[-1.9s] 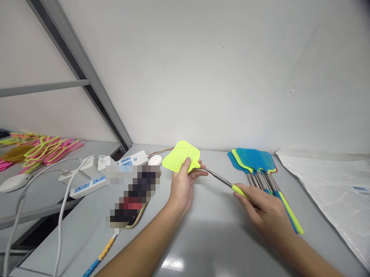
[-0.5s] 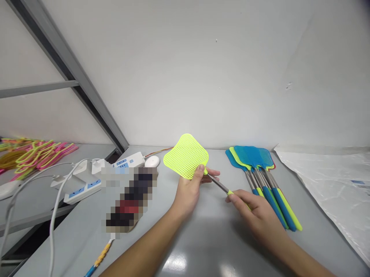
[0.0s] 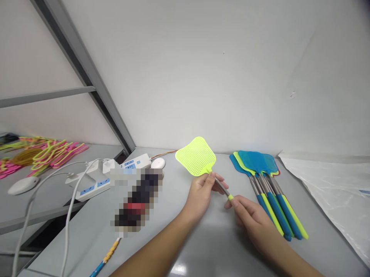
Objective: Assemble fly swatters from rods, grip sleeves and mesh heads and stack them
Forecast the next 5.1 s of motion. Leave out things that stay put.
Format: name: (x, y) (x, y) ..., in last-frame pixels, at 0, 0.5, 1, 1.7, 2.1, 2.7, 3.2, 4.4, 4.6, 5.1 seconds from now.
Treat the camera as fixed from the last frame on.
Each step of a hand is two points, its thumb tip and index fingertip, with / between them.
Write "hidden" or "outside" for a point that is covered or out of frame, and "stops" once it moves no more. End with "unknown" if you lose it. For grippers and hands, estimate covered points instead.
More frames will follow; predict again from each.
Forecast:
neon yellow telescopic fly swatter: (216, 180) (219, 185) (229, 201) (228, 193) (225, 189) (229, 211) (222, 198) (224, 184) (221, 183) (207, 180)
left hand: (213, 172)/(223, 181) (217, 176)/(228, 183) (233, 192)/(244, 202) (226, 182)/(234, 189) (219, 177)/(225, 181) (227, 184)/(234, 193) (205, 166)/(210, 170) (230, 187)/(236, 196) (229, 186)/(235, 195) (198, 163)/(203, 168)
right hand: (231, 200)/(226, 211) (225, 205)/(219, 213) (227, 198)/(227, 219) (228, 192)/(230, 210) (226, 194)/(232, 213) (226, 196)/(227, 215) (225, 203)/(235, 226) (230, 196)/(239, 220) (229, 197)/(239, 217) (227, 209)/(240, 229)

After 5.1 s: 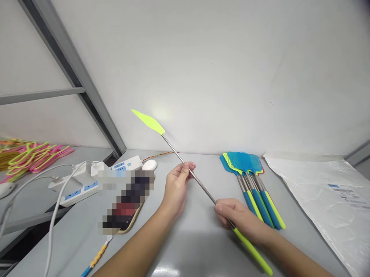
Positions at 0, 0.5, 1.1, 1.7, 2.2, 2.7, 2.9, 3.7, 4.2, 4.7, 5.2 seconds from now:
neon yellow telescopic fly swatter: (197, 180) (195, 177) (186, 171) (177, 174) (181, 159) (179, 147) (184, 154) (175, 159) (166, 156) (161, 154) (162, 158)
left hand: (188, 164)/(193, 169) (215, 188)/(224, 203) (195, 172)/(205, 185) (229, 186)/(219, 202) (209, 166)/(198, 176) (203, 150)/(195, 167) (216, 157)/(209, 174) (215, 162)/(209, 178) (207, 160)/(202, 176) (196, 157)/(197, 173) (211, 165)/(209, 182)
right hand: (215, 206)/(227, 224) (221, 207)/(236, 222) (223, 206)/(240, 217) (241, 198)/(246, 210) (269, 201)/(277, 213) (289, 198)/(287, 205) (278, 193)/(273, 193) (261, 183)/(260, 187) (269, 185)/(264, 185) (271, 186)/(268, 186) (267, 191)/(265, 189)

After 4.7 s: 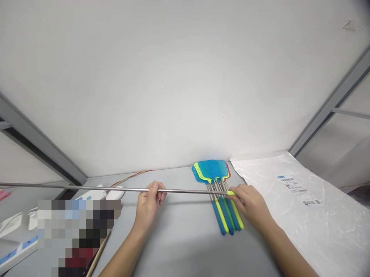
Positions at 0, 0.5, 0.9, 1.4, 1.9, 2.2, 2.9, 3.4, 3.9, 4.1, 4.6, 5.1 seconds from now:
neon yellow telescopic fly swatter: (119, 189) (122, 192) (111, 181) (95, 194) (128, 189) (138, 189) (139, 187) (149, 191) (164, 193) (163, 194) (171, 198) (185, 202)
left hand: (159, 183)/(160, 199) (175, 187)/(175, 205) (168, 183)/(166, 202) (183, 195)/(181, 212) (136, 180)/(142, 195) (155, 181)/(156, 197) (163, 184)/(166, 201) (151, 182)/(158, 199) (161, 182)/(163, 199) (175, 190)/(177, 208) (146, 182)/(152, 196) (175, 190)/(178, 210)
right hand: (231, 195)/(230, 194) (228, 200)/(228, 197) (219, 204)/(221, 200) (202, 209)/(205, 207) (213, 207)/(215, 206) (217, 206)/(220, 205) (211, 209)/(217, 215) (207, 212)/(212, 215) (216, 209)/(219, 213) (207, 212)/(212, 221) (207, 213)/(214, 221) (203, 213)/(210, 220)

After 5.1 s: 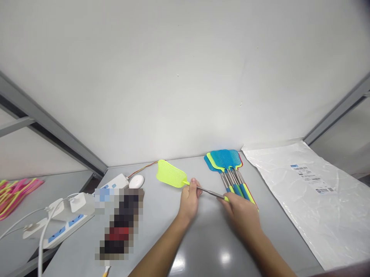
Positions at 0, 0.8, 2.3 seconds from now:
neon yellow telescopic fly swatter: (202, 189) (211, 186) (237, 172)
left hand: (194, 179)/(198, 196) (186, 173)/(188, 169) (178, 193)/(173, 188)
right hand: (220, 198)/(226, 204) (226, 197)/(228, 200) (243, 191)/(245, 188)

